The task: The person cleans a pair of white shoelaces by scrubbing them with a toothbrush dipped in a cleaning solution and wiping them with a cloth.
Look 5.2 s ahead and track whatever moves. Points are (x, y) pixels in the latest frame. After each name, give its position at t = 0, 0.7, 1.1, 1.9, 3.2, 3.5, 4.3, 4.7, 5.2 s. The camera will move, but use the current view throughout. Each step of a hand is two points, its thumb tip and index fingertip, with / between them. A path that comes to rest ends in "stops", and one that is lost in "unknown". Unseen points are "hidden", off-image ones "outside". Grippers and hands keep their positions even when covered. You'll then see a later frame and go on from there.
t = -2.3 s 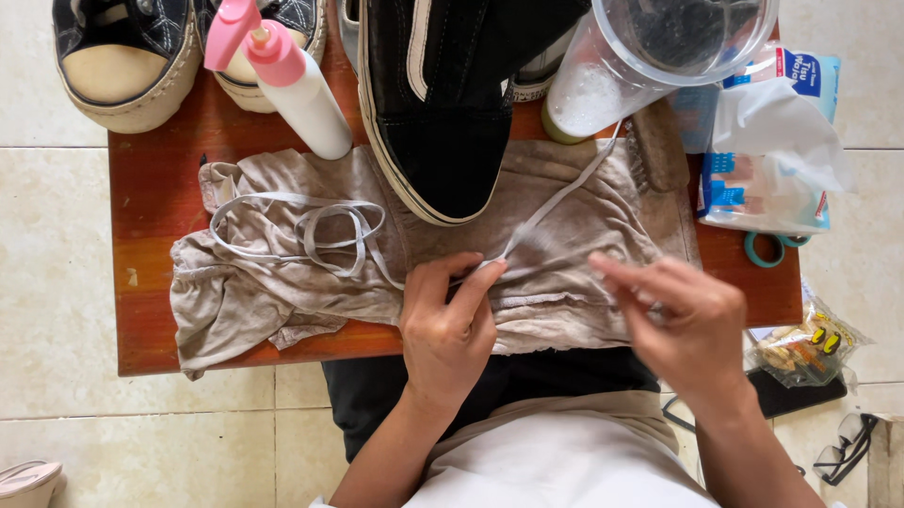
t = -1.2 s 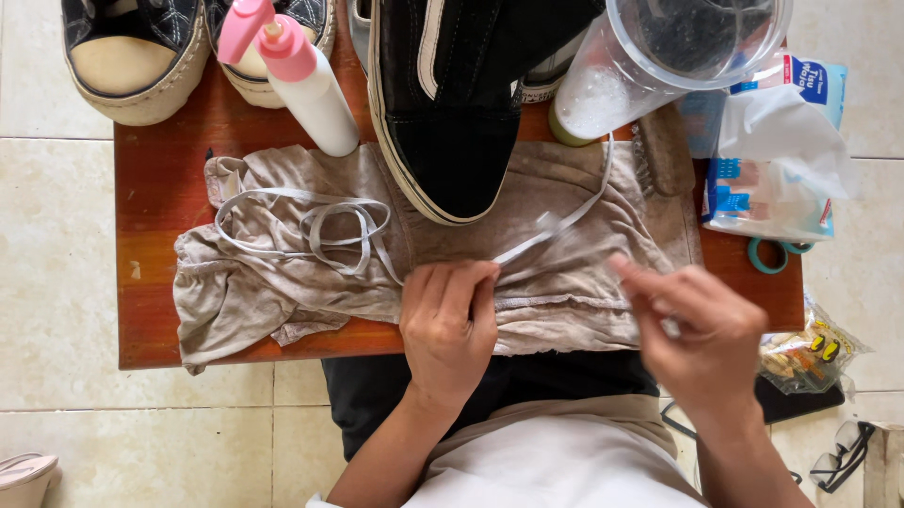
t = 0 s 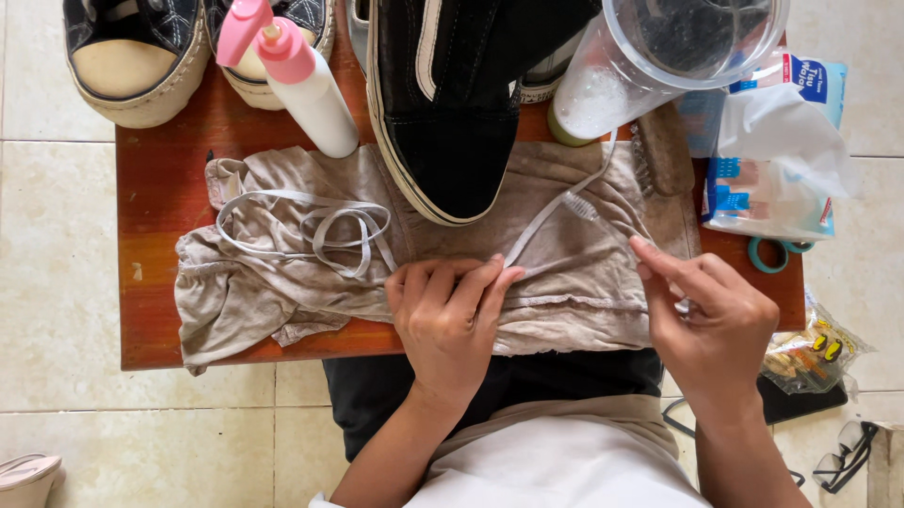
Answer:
clear plastic toothbrush: (627, 250) (583, 287) (621, 248) (584, 281) (595, 275) (587, 280) (603, 263) (587, 278) (598, 266)
white shoelace: (398, 274) (405, 272) (405, 271) (415, 274) (425, 269) (418, 270) (422, 267) (419, 264) (415, 259)
left hand: (520, 269)/(500, 262) (495, 266)/(495, 266) (477, 279)/(502, 258) (477, 269)/(501, 263) (479, 271)/(504, 261) (473, 271)/(503, 261) (471, 272)/(501, 252) (480, 264)/(489, 246) (480, 266)/(499, 261)
right hand: (644, 261)/(641, 239) (602, 302)/(590, 278) (625, 271)/(626, 241) (600, 291)/(588, 269) (610, 280)/(604, 254) (602, 290)/(597, 264) (615, 274)/(610, 248) (601, 291)/(592, 265) (605, 282)/(607, 252)

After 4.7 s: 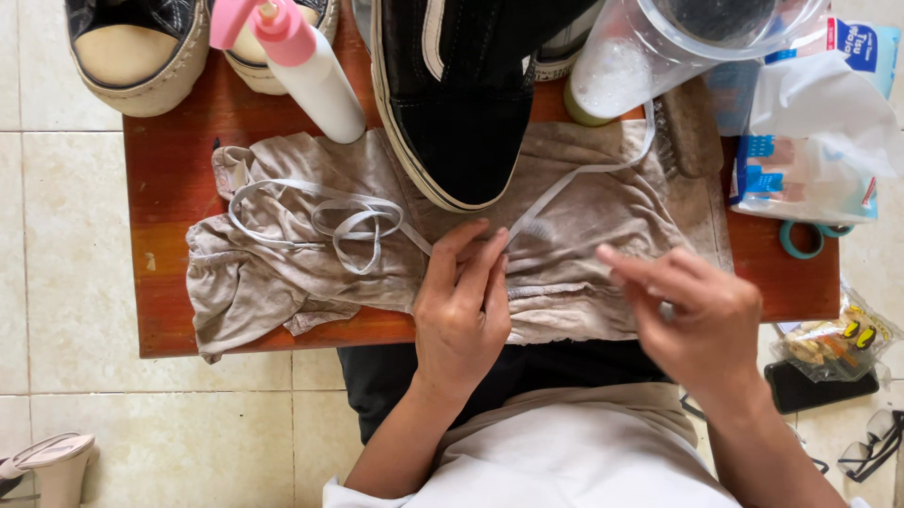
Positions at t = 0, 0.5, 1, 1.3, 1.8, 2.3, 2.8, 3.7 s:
clear plastic toothbrush: (605, 265) (616, 253) (628, 234) (636, 228) (604, 259) (616, 252) (610, 242) (611, 268)
left hand: (493, 251)/(502, 233) (493, 253)/(512, 248) (500, 252)/(510, 241) (499, 253)/(511, 250) (498, 252)/(512, 249) (500, 254)/(509, 249) (501, 256)/(507, 248) (494, 270)/(517, 255)
right hand: (620, 278)/(611, 252) (624, 269)/(627, 238) (646, 247)/(638, 225) (654, 240)/(649, 218) (619, 274)/(615, 247) (628, 271)/(626, 243) (628, 253)/(618, 232) (623, 280)/(618, 254)

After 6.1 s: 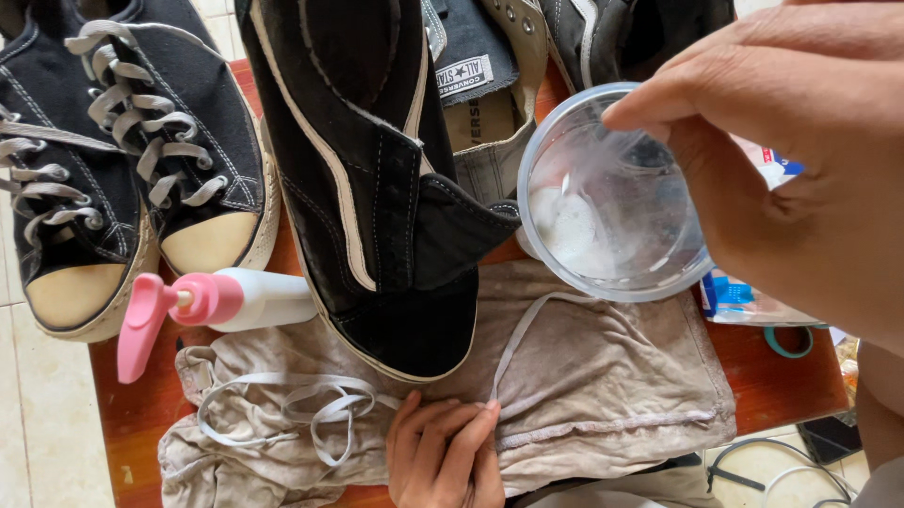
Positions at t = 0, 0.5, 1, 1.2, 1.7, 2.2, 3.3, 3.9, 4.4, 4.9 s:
clear plastic toothbrush: hidden hidden (757, 177) (767, 282) (819, 289) (572, 426) (617, 396) (618, 407) (621, 402) (601, 434)
white shoelace: (398, 405) (396, 409) (399, 421) (401, 426) (401, 427) (395, 421) (396, 419) (399, 421) (414, 426) (409, 434)
left hand: (480, 411)/(497, 409) (477, 414)/(495, 412) (477, 427)/(497, 427) (481, 429)/(498, 430) (485, 425)/(489, 423) (489, 418)/(477, 417) (477, 425)/(482, 425) (468, 426)/(482, 424) (467, 423)/(489, 420) (471, 418)/(464, 408)

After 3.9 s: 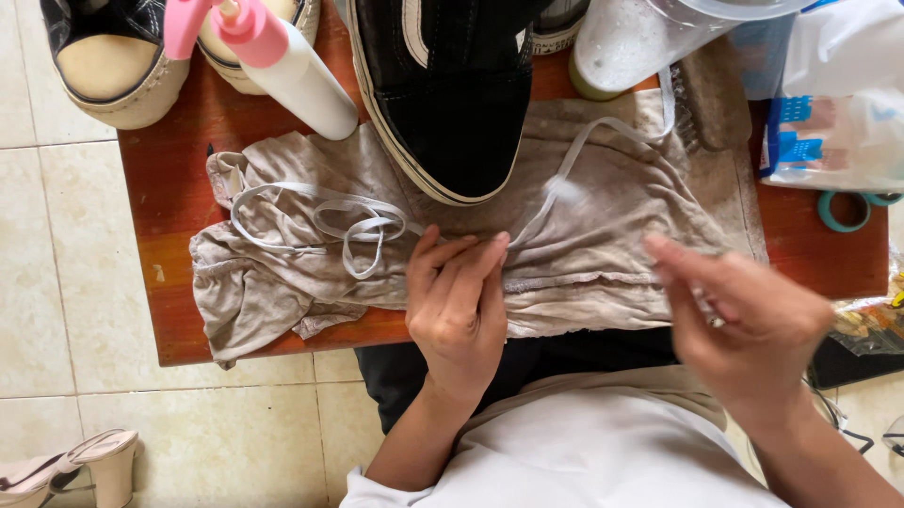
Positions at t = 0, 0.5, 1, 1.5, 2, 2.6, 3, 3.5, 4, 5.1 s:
clear plastic toothbrush: (644, 244) (646, 243) (621, 272) (631, 244) (626, 249) (622, 267) (643, 239) (609, 262) (662, 221) (614, 275)
white shoelace: (420, 231) (433, 240) (428, 246) (488, 247) (432, 247) (423, 245) (423, 244) (418, 244) (419, 242) (427, 247)
left hand: (488, 248)/(504, 240) (486, 248)/(512, 237) (491, 242)/(487, 224) (492, 251)/(491, 232) (527, 236)/(529, 236) (522, 236)/(517, 240) (507, 252)/(518, 241) (505, 240)/(509, 229) (506, 236)/(503, 219) (519, 242)/(503, 241)
right hand: (661, 259)/(654, 242) (657, 262)/(655, 242) (652, 281)/(642, 262) (650, 264)/(646, 244) (645, 266)/(640, 240) (646, 274)/(641, 250) (652, 258)/(650, 235) (642, 276)/(643, 253) (668, 250)/(670, 230) (647, 277)/(641, 266)

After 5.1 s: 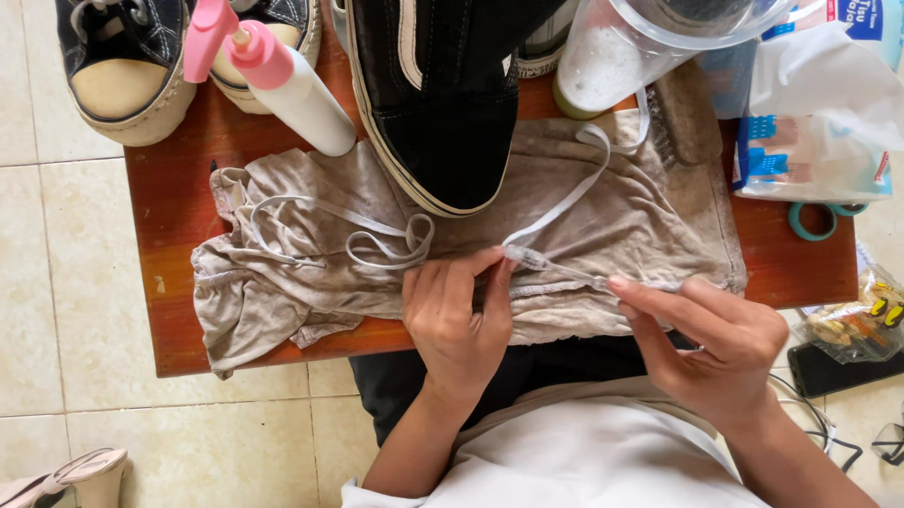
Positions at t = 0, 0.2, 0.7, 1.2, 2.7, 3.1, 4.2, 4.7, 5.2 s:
clear plastic toothbrush: (602, 284) (623, 242) (616, 262) (586, 276) (593, 277) (620, 251) (619, 268) (640, 235) (625, 250)
left hand: (512, 253)/(496, 252) (514, 251)/(500, 251) (498, 262)/(506, 247) (490, 268)/(490, 260) (481, 264)/(492, 245) (498, 252)/(497, 247) (488, 261)/(497, 253) (504, 254)/(508, 247) (504, 253)/(491, 246)
right hand: (632, 286)/(626, 275) (640, 262)/(635, 246) (635, 271)/(629, 252) (624, 280)/(613, 261) (625, 280)/(615, 263) (630, 264)/(632, 243) (638, 274)/(636, 253) (645, 262)/(644, 241) (644, 263)/(643, 243)

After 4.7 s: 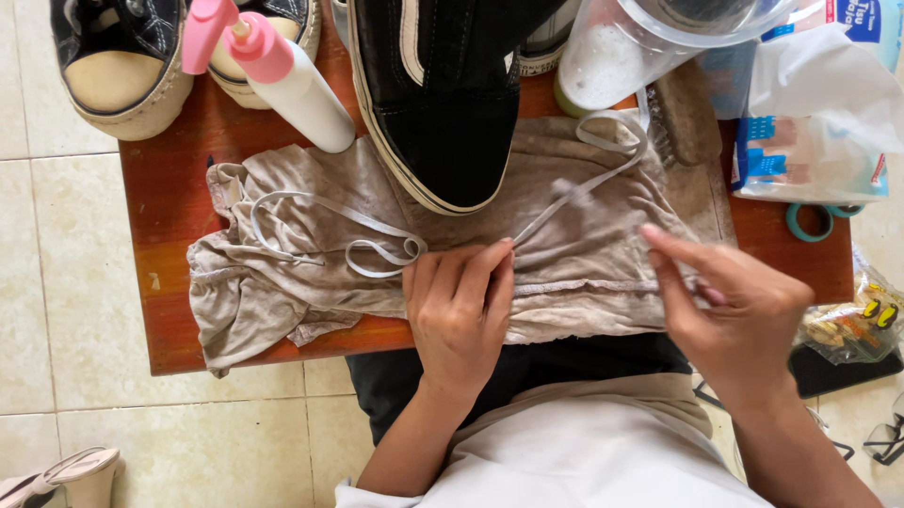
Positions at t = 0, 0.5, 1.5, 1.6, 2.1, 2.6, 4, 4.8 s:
clear plastic toothbrush: (641, 234) (626, 249) (629, 281) (628, 276) (647, 283) (681, 267) (614, 278) (654, 243)
white shoelace: (421, 253) (413, 242) (432, 235) (431, 231) (417, 234) (432, 232) (422, 241) (426, 242)
left hand: (505, 252)/(508, 245) (504, 251)/(492, 244) (495, 247)/(504, 227) (494, 240)/(501, 221) (513, 237)/(509, 243) (511, 219)/(516, 223) (499, 262)/(495, 252) (498, 265)/(516, 239)
right hand: (645, 261)/(645, 240) (644, 262)/(644, 242) (650, 292)/(642, 276) (650, 292)/(640, 274) (671, 294)/(664, 278) (703, 275)/(703, 255) (633, 287)/(629, 267) (658, 258)/(654, 244)

